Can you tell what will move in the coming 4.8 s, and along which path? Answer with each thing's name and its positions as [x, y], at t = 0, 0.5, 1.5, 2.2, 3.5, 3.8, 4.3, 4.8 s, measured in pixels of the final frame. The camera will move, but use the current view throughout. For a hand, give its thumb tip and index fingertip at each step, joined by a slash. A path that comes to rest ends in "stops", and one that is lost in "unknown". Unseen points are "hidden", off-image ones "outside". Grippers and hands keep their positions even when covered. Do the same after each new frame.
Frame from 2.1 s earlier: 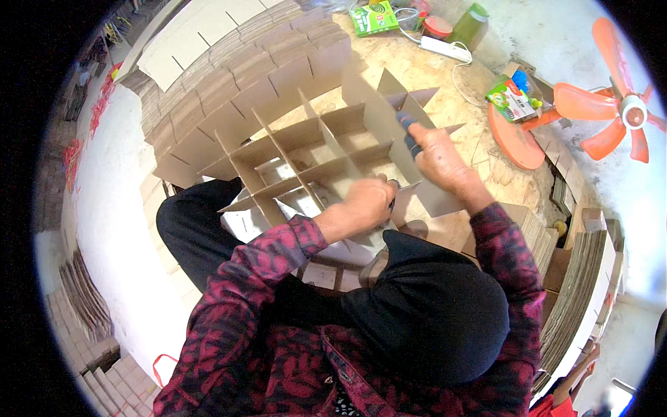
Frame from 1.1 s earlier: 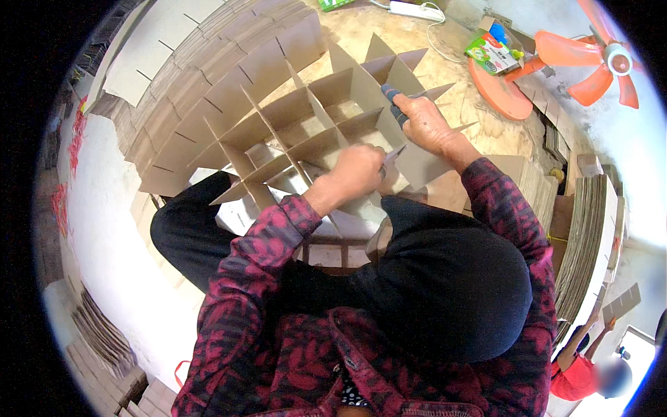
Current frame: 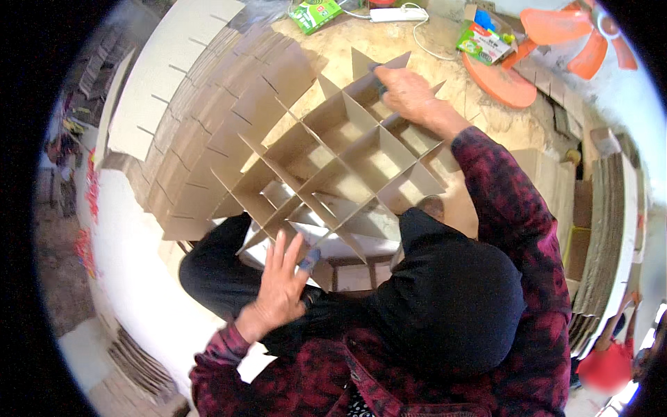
assembled cardboard divider grid: [333, 158] [391, 203] [184, 317] hidden hidden hidden hidden hidden
short slotted cardboard strip: [524, 167] [524, 167] hidden [569, 176] [353, 43] [380, 57] [369, 65] [372, 87]
long slotted cardboard strip: [229, 136] [229, 136] [229, 136] [231, 137] [288, 154] [299, 151] [309, 168] [351, 177]
left hand: [301, 292]/[316, 259] [315, 228]/[330, 202] [177, 335]/[169, 328] [252, 115]/[245, 96] [330, 113]/[335, 107] [346, 119]/[349, 113] [361, 131]/[365, 124] [366, 118]/[361, 105]
right hand: [388, 91]/[381, 82] [445, 225]/[443, 211] [525, 239]/[537, 226] [555, 261]/[559, 250] [404, 105]/[397, 49] [420, 113]/[419, 62] [415, 124]/[407, 75] [418, 137]/[414, 106]

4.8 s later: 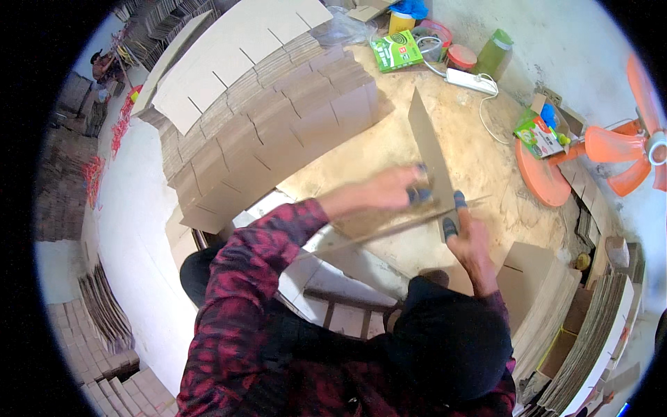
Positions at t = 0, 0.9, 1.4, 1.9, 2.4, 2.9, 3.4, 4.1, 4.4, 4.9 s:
short slotted cardboard strip: [434, 162] [415, 119] [440, 144] [430, 170] [433, 160] [445, 156] [440, 170] [499, 155] stops
long slotted cardboard strip: [380, 231] [352, 232] [368, 230] [361, 226] [359, 229] [384, 244] [382, 248] [434, 220] [433, 220] [425, 229]
long slotted cardboard strip: [276, 156] [322, 172] [341, 175] [358, 194] [357, 201] [374, 215] [378, 217] [405, 173] stops
long slotted cardboard strip: hidden [282, 140] [282, 140] [282, 140] [312, 154] [336, 161] [359, 160] [384, 140] stops
short slotted cardboard strip: [523, 276] [523, 276] [523, 276] [523, 276] [523, 276] [523, 276] [523, 276] [523, 276] [523, 252] [518, 209]
left hand: [418, 190]/[416, 173] [361, 143]/[362, 139] [397, 158]/[403, 153] [361, 137]/[360, 111] [324, 139]/[326, 133] [361, 152]/[366, 146] [400, 142]/[402, 136] [336, 265]/[334, 233] [349, 264]/[345, 251] [359, 252]/[357, 249]
right hand: [457, 221]/[464, 192] [456, 197]/[457, 140] [458, 203]/[461, 155] [448, 196]/[447, 165] [451, 196]/[456, 153] [466, 204]/[462, 168] [452, 200]/[448, 179] [536, 232]/[536, 211] [505, 337]/[522, 332] [528, 291]/[533, 278]

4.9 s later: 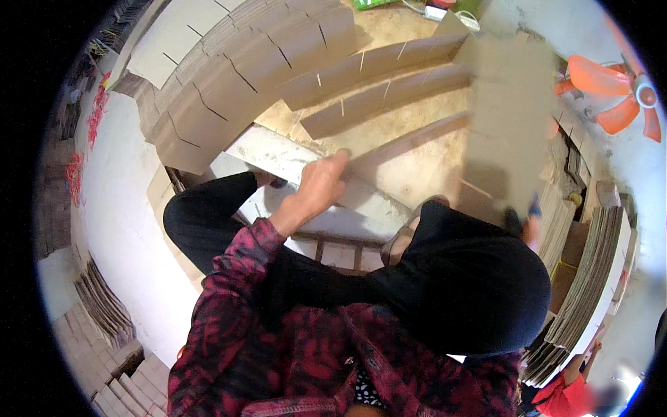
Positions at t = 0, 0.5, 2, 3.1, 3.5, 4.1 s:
long slotted cardboard strip: [412, 141] [371, 154] [443, 131] stops
long slotted cardboard strip: [362, 69] [362, 69] [377, 60] [363, 63] [371, 68] [378, 75]
short slotted cardboard strip: [508, 125] [382, 96] [346, 96] [348, 106] [354, 124] [350, 122]
left hand: [344, 168]/[342, 165] [352, 162]/[350, 159] [291, 90]/[289, 86] [295, 96]/[298, 91] [301, 98]/[303, 84] [350, 187]/[353, 178]
right hand: [527, 209]/[529, 198] [437, 134]/[441, 92] [411, 175]/[401, 153] [407, 165]/[383, 144] [408, 168]/[387, 143] [395, 162]/[370, 134]

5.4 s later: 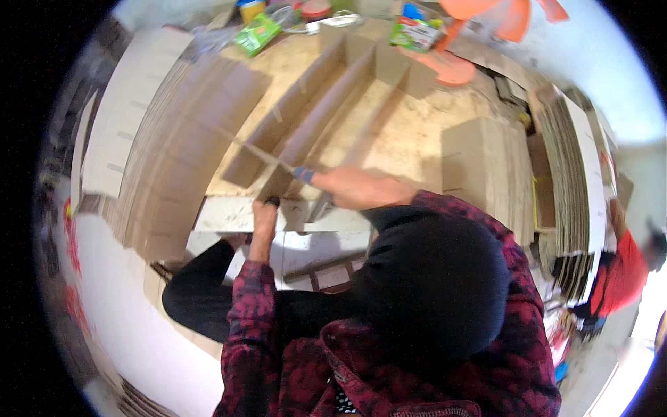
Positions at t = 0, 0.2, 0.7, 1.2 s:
short slotted cardboard strip: [279, 165] [288, 176] [281, 183] [278, 185]
left hand: [277, 199]/[277, 186] [258, 204]/[258, 189] [284, 189]/[285, 169] [310, 182]/[305, 180]
right hand: [337, 195]/[319, 186] [342, 193]/[329, 182] [473, 207]/[482, 188] [464, 202]/[466, 190]

